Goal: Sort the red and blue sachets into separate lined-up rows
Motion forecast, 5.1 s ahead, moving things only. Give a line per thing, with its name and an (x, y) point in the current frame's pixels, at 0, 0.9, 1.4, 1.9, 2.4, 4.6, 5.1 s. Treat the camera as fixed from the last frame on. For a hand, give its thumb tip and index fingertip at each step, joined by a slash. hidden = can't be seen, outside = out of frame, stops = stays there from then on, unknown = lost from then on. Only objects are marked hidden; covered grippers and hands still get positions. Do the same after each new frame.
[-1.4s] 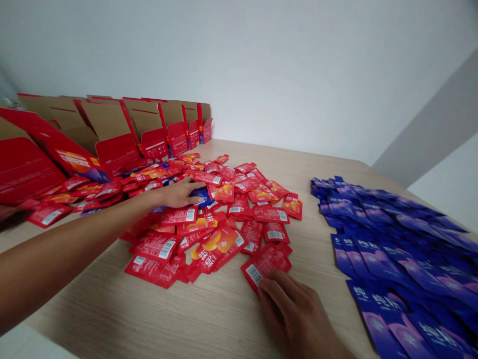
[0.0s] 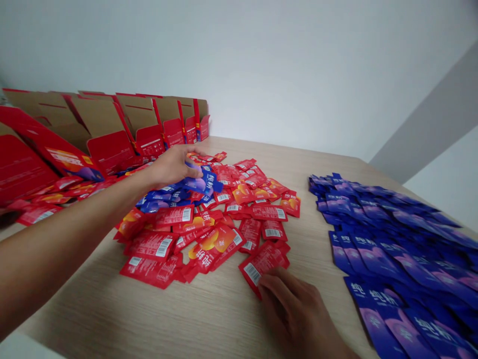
blue sachet: (202, 182) (258, 270) (256, 272) (256, 274) (256, 274) hidden (326, 267)
left hand: (204, 176)/(207, 160) (151, 216)/(185, 192) (177, 215)/(186, 189) (177, 209)/(187, 190) (185, 202)/(187, 190) unknown
right hand: (264, 285)/(255, 289) (259, 269)/(263, 276) (256, 272)/(262, 277) (256, 273)/(263, 281) (256, 273)/(264, 280) outside (462, 339)/outside

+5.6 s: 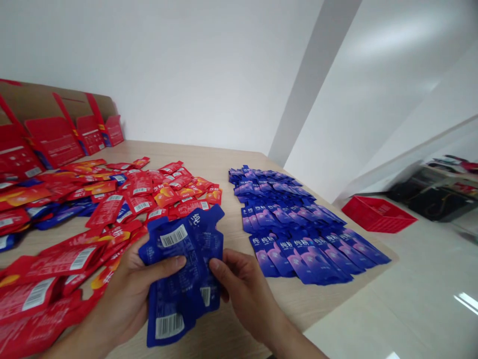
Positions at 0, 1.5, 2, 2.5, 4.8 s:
blue sachet: (200, 221) (180, 214) (183, 216) (217, 243) (309, 210)
blue sachet: (208, 267) (284, 255) (277, 251) (285, 256) (285, 256)
blue sachet: (170, 282) (158, 262) (161, 266) (176, 293) (153, 261)
left hand: (192, 259)/(184, 239) (183, 243)/(161, 220) (184, 248)/(162, 225) (196, 273)/(196, 252) (172, 248)/(150, 222)
right hand: (207, 256)/(211, 282) (281, 253)/(286, 261) (274, 245)/(278, 247) (213, 249)/(212, 256) (305, 207)/(312, 208)

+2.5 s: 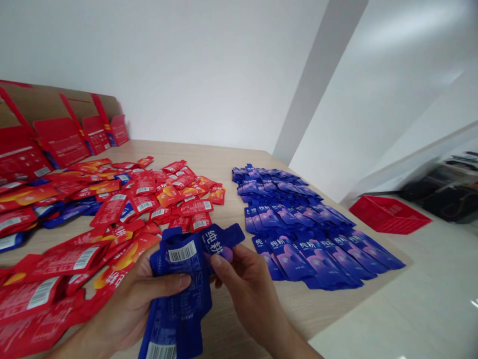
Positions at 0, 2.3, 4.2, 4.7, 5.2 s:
blue sachet: (218, 244) (314, 210) hidden (310, 214) (310, 214)
blue sachet: (176, 297) (157, 261) (258, 224) (313, 204) (313, 218)
blue sachet: hidden (173, 251) (170, 278) (171, 276) (166, 273)
left hand: (196, 277)/(197, 254) (173, 250)/(151, 222) (202, 280)/(190, 253) (205, 266)/(189, 251) (200, 272)/(184, 242)
right hand: (213, 252)/(212, 258) (310, 207)/(318, 208) (268, 212)/(263, 215) (321, 205)/(309, 203) (313, 220)/(300, 216)

